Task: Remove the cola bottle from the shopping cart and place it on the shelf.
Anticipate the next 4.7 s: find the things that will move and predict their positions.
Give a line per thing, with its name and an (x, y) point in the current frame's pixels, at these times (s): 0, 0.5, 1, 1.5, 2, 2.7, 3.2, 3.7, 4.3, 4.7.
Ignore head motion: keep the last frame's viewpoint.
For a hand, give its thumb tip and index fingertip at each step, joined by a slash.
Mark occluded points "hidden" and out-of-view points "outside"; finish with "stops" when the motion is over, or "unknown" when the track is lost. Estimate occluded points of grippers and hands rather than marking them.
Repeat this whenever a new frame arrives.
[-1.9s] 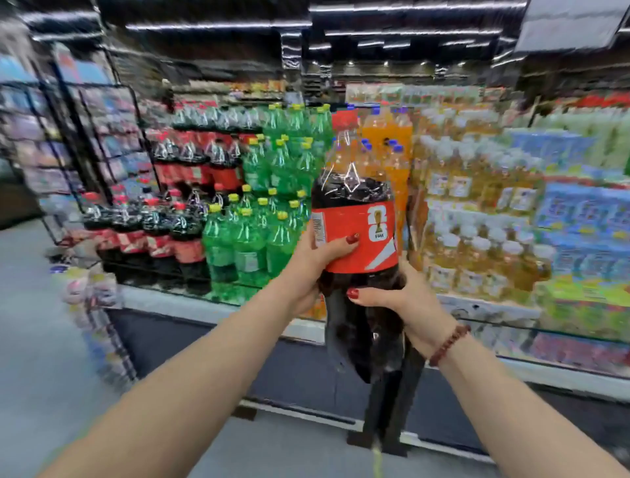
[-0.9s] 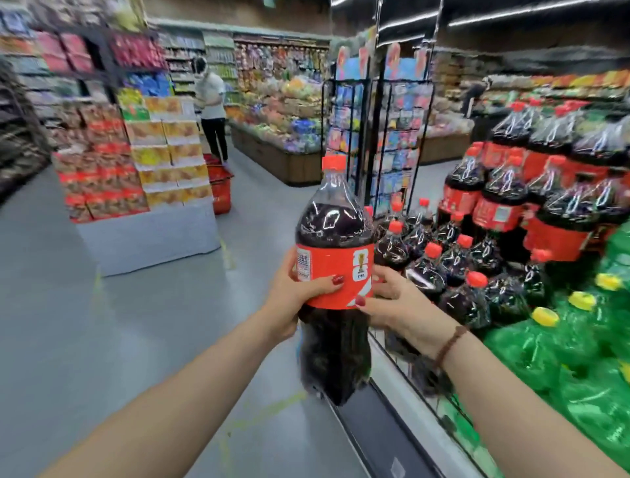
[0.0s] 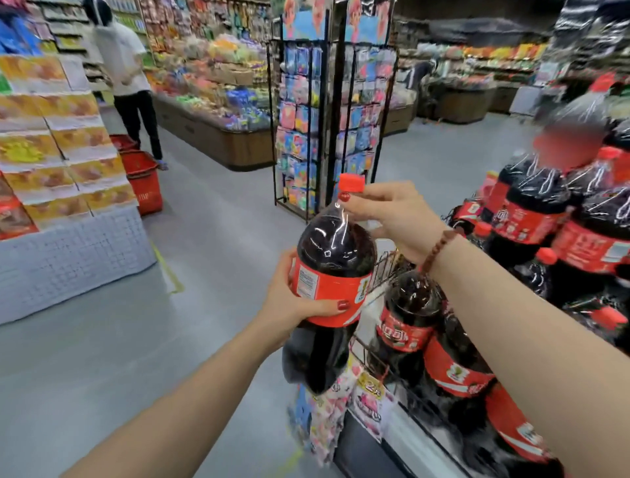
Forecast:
large cola bottle with red label: (330, 294) (373, 220) (403, 232) (400, 252) (400, 253) (396, 254) (391, 257) (391, 257) hidden hidden
left hand: (342, 313)/(316, 256) (383, 238)/(363, 195) (406, 252)/(399, 217) (402, 273)/(404, 237) (399, 280)/(401, 241) (394, 284)/(398, 243) (395, 246)/(403, 215) (434, 285)/(446, 236) unknown
right hand: (340, 203)/(336, 207) (389, 156)/(385, 153) (422, 186)/(419, 183) (418, 219)/(424, 224) (415, 229)/(421, 228) (407, 233)/(413, 225) (431, 236)/(440, 226) (516, 386)/(545, 370) unknown

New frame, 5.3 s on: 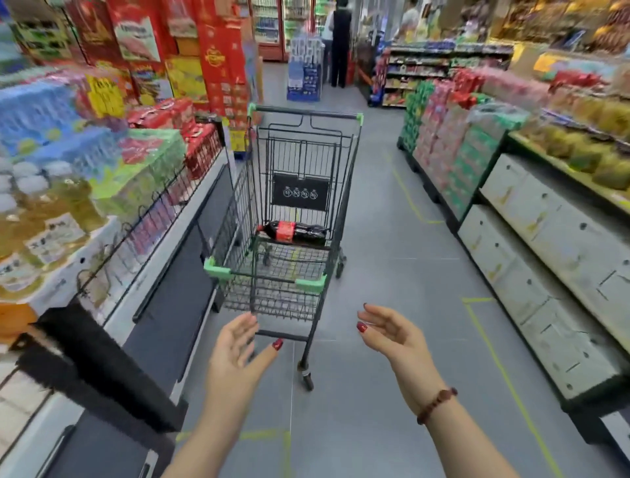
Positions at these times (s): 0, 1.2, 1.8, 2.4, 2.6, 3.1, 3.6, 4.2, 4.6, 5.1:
large cola bottle with red label: (293, 233) (293, 233) (293, 233) (293, 233) (293, 233) (293, 233) (295, 233) (279, 182) (274, 108) (328, 80)
left hand: (276, 346)/(257, 315) (349, 190)/(336, 182) (318, 185)/(303, 183) (296, 208)/(282, 219) (295, 222)/(282, 235) (309, 221)/(293, 237) (310, 221)/(291, 240) (302, 187)/(272, 192) (291, 133)/(261, 119) (337, 113)/(319, 84)
right hand: (358, 329)/(363, 309) (381, 170)/(378, 162) (337, 161)/(331, 157) (289, 192)/(283, 191) (285, 209)/(279, 207) (272, 233)/(265, 227) (271, 235)/(268, 229) (256, 170)/(256, 166) (250, 81)/(248, 78) (310, 43)/(275, 29)

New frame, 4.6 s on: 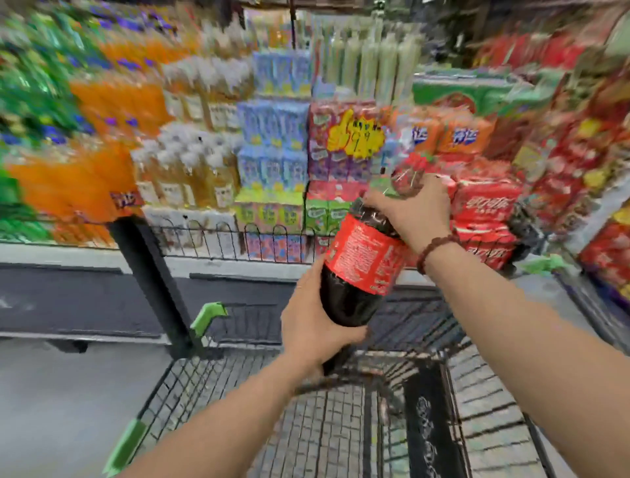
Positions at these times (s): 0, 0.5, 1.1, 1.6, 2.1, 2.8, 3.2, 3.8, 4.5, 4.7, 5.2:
large cola bottle with red label: (364, 261) (151, 288) outside outside outside outside outside outside outside outside outside
left hand: (370, 330)/(329, 253) (186, 403)/(65, 265) unknown
right hand: (362, 190)/(392, 185) (133, 153)/(170, 84) unknown

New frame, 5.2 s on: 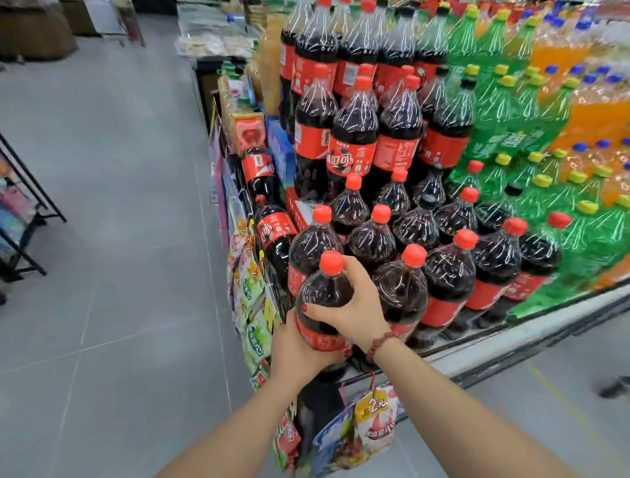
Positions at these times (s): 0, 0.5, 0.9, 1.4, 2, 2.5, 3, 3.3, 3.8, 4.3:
large cola bottle with red label: (276, 233) (276, 233) (276, 233) (276, 233) (276, 233) (276, 233) (276, 233) (276, 233) (287, 238) (276, 214)
left hand: (352, 349)/(311, 304) (357, 347)/(314, 310) (358, 354)/(317, 311) (319, 335)/(293, 291) (179, 286)/(151, 248) (153, 231)/(143, 211) (222, 181)/(223, 173) (238, 187)/(240, 177) (248, 185)/(252, 177) (253, 197)/(276, 183)
right hand: (305, 304)/(324, 261) (312, 298)/(333, 264) (320, 292)/(334, 266) (330, 291)/(349, 240) (188, 275)/(206, 231) (180, 229)/(194, 205) (239, 195)/(253, 182) (254, 198)/(266, 193) (259, 200)/(270, 200) (267, 179)/(277, 175)

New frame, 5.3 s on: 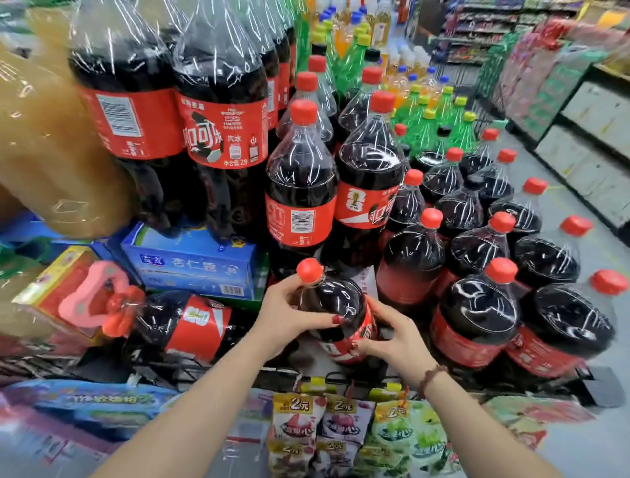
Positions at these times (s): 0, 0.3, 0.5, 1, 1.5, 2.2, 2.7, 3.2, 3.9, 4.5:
large cola bottle with red label: (342, 317) (327, 319) (336, 318) (339, 317) (359, 315) stops
large cola bottle with red label: (195, 328) (195, 328) (195, 328) (195, 328) (195, 328) (195, 328) (195, 328) (192, 322) (207, 323) (277, 314)
left hand: (338, 327)/(330, 283) (338, 309)/(322, 265) (352, 310)/(336, 260) (347, 356)/(326, 295) (373, 350)/(341, 291) (332, 339)/(317, 305) (198, 352)/(196, 338) (130, 357)/(121, 339) (142, 354)/(133, 325) (264, 342)/(252, 287)
right hand: (351, 347)/(360, 297) (346, 330)/(351, 288) (353, 333)/(363, 289) (329, 286)/(338, 249) (356, 276)/(359, 252) (370, 279)/(387, 241) (236, 324)/(243, 286) (112, 320)/(125, 288) (129, 312)/(132, 293) (255, 276)/(248, 255)

